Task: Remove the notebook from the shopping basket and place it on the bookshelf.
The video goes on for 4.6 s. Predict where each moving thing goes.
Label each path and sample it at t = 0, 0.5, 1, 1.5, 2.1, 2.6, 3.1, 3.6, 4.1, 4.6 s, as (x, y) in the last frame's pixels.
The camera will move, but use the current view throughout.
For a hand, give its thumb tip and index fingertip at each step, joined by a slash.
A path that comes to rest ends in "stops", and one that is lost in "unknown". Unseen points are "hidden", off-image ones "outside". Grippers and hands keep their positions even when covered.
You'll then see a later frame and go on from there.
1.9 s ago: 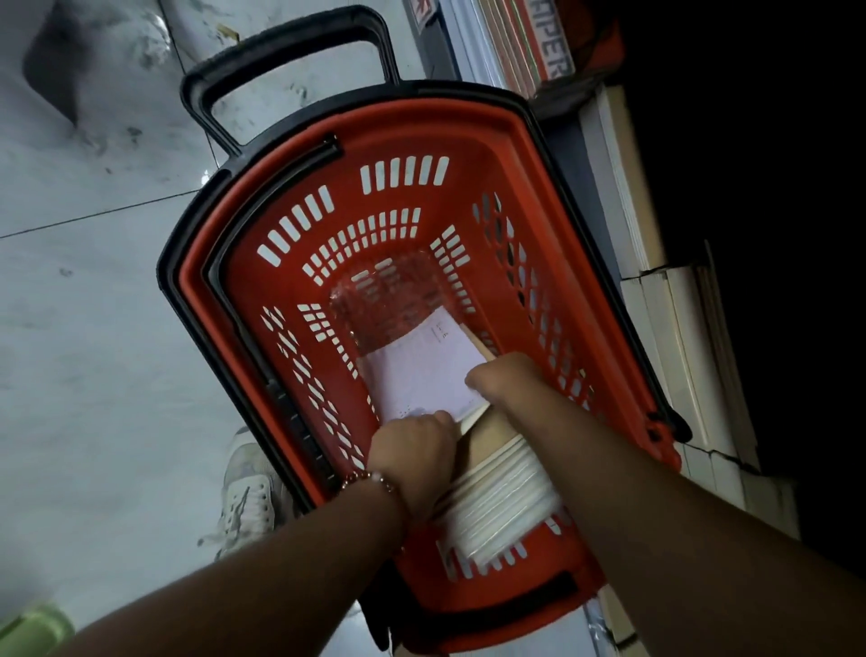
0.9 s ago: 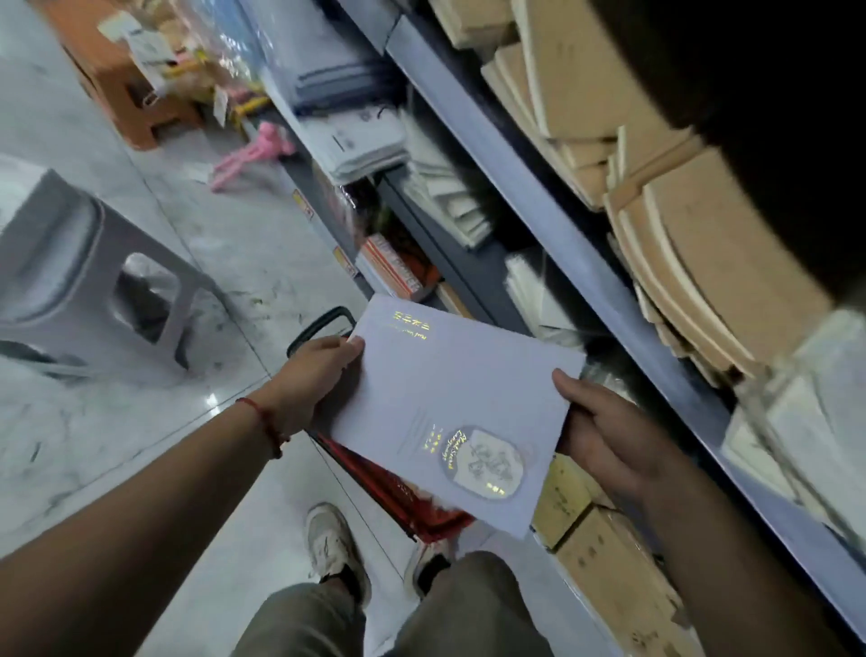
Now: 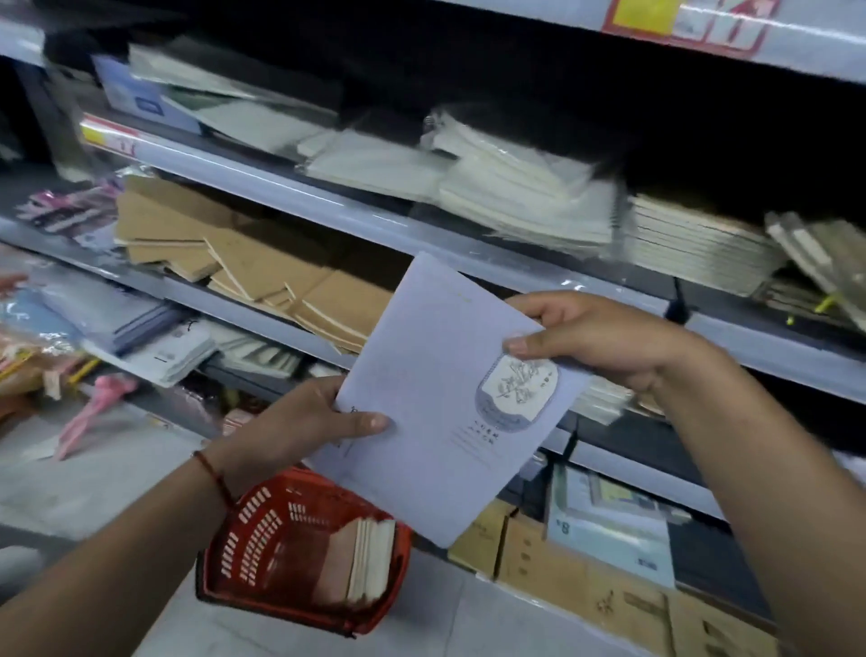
lavender notebook: (447, 396) outside outside outside outside outside outside outside stops
left hand: (388, 417)/(398, 402) (834, 541)/(781, 510) outside outside outside outside outside (717, 576)/(663, 546) outside/(322, 637) (301, 613)/(290, 605)
right hand: (508, 350)/(478, 329) outside outside outside outside outside outside (839, 575)/(785, 527) (522, 542)/(508, 532) (395, 536)/(397, 539)

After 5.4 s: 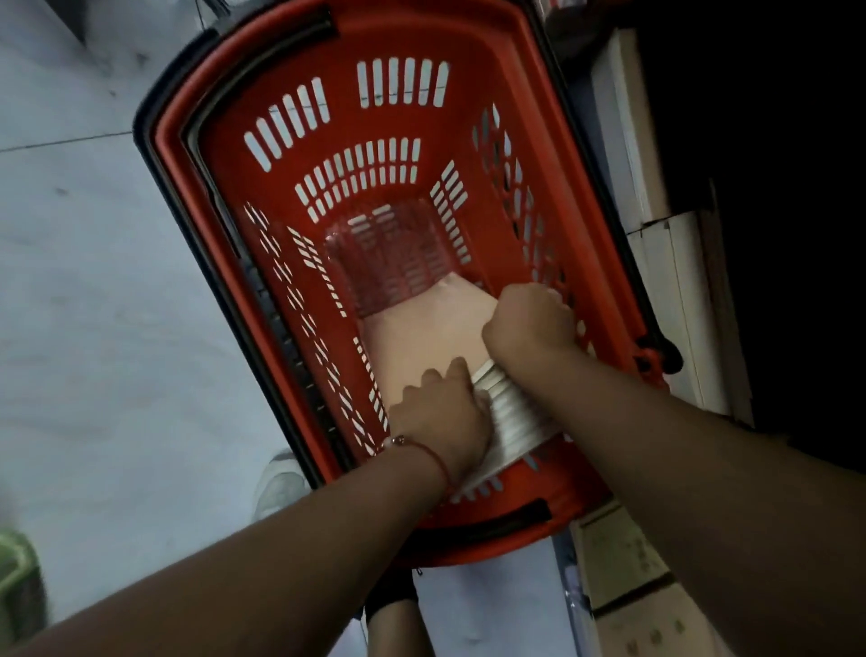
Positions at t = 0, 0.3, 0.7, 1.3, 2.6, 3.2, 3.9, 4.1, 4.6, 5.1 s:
brown kraft notebook: (426, 341) (424, 304) (491, 256) hidden hidden hidden hidden hidden hidden hidden
left hand: (484, 386)/(464, 371) (433, 382)/(427, 336) (527, 433)/(510, 313) unknown
right hand: (504, 315)/(512, 304) (448, 313)/(457, 316) (604, 321)/(579, 306) unknown

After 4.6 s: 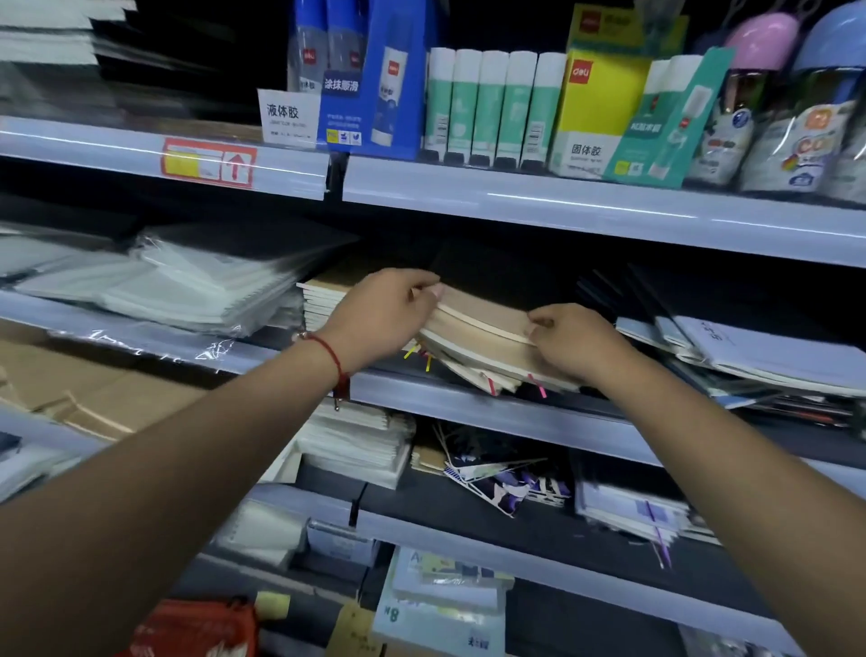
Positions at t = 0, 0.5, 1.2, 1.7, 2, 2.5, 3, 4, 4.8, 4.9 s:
brown kraft notebook: (484, 306) (413, 312) stops
brown kraft notebook: hidden hidden outside outside outside outside (93, 645) (95, 365) (454, 333) (490, 318)
left hand: (439, 286)/(441, 280) (171, 602)/(179, 600) outside outside outside outside (128, 653)/(125, 645) (32, 367)/(79, 388) (383, 334)/(400, 329) (425, 310)/(437, 306)
right hand: (530, 323)/(524, 315) (220, 575)/(217, 577) outside outside outside outside (110, 653)/(116, 650) (115, 323)/(134, 348) (542, 333)/(513, 344) (571, 312)/(549, 320)

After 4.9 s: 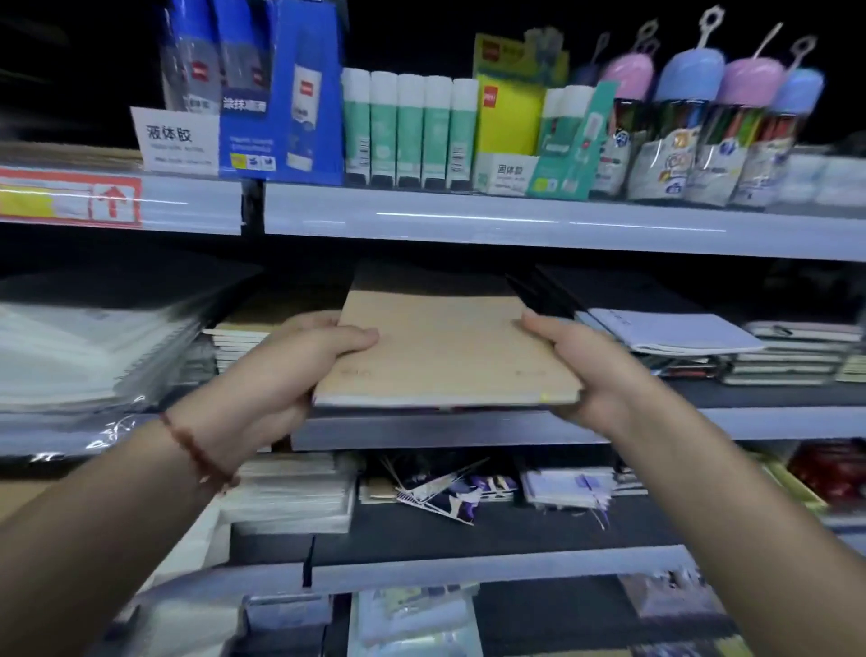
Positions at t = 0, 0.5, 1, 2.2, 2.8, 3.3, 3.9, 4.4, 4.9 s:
brown kraft notebook: (444, 339) (464, 331) (464, 332) hidden hidden hidden hidden hidden (439, 332)
left hand: (376, 342)/(388, 335) (423, 314)/(417, 316) (434, 308)/(403, 324) outside outside outside outside outside outside
right hand: (516, 321)/(499, 332) (514, 330)/(504, 331) (503, 326)/(513, 334) outside outside outside outside outside outside

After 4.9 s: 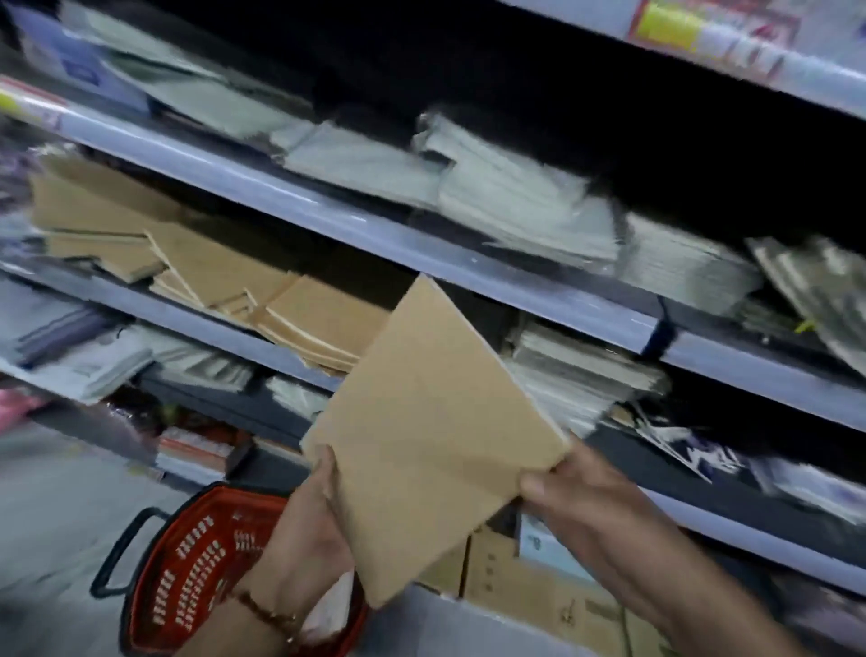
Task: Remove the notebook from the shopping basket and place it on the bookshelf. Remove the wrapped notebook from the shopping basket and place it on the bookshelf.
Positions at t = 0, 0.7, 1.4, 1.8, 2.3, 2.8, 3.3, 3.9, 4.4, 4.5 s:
brown kraft notebook: (426, 433) outside outside outside outside outside hidden hidden hidden hidden
left hand: (330, 442)/(384, 450) outside/(735, 506) outside outside outside/(847, 227) (491, 551)/(484, 544) outside (226, 631)/(232, 621) (237, 626)/(243, 622) (232, 627)/(235, 630)
right hand: (496, 495)/(479, 422) outside outside outside outside (612, 549)/(594, 545) (391, 614)/(390, 607) (328, 569)/(334, 568) (322, 549)/(331, 544) (324, 548)/(332, 539)

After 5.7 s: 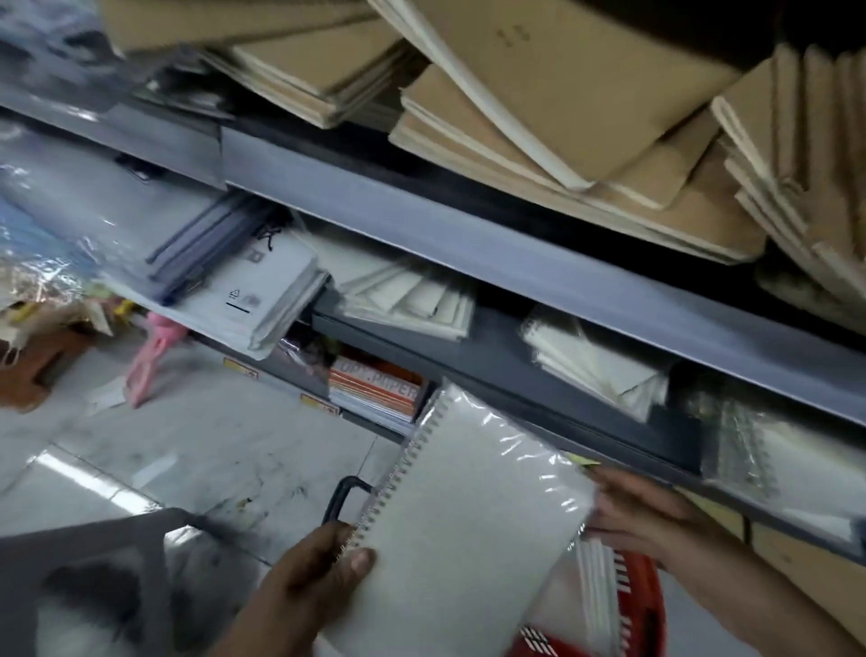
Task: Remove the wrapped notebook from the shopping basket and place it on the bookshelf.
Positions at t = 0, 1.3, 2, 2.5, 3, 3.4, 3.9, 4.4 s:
plastic-wrapped spiral notebook: (460, 535) (400, 264) (395, 247) stops
plastic-wrapped spiral notebook: (562, 603) (562, 603) (562, 603) (562, 603) (543, 582) (489, 560) (509, 492) (492, 449)
left hand: (386, 560)/(380, 552) (333, 246)/(320, 228) (311, 357)/(311, 330) (432, 578)/(445, 538) (449, 541)/(461, 523) (459, 541)/(481, 502) (438, 492)/(449, 479) (411, 476)/(430, 451)
right hand: (590, 492)/(569, 466) (409, 281)/(439, 256) (451, 395)/(456, 369) (559, 637)/(570, 606) (574, 549)/(584, 528) (508, 553)/(507, 541) (567, 556)/(588, 546) (506, 521)/(509, 494)

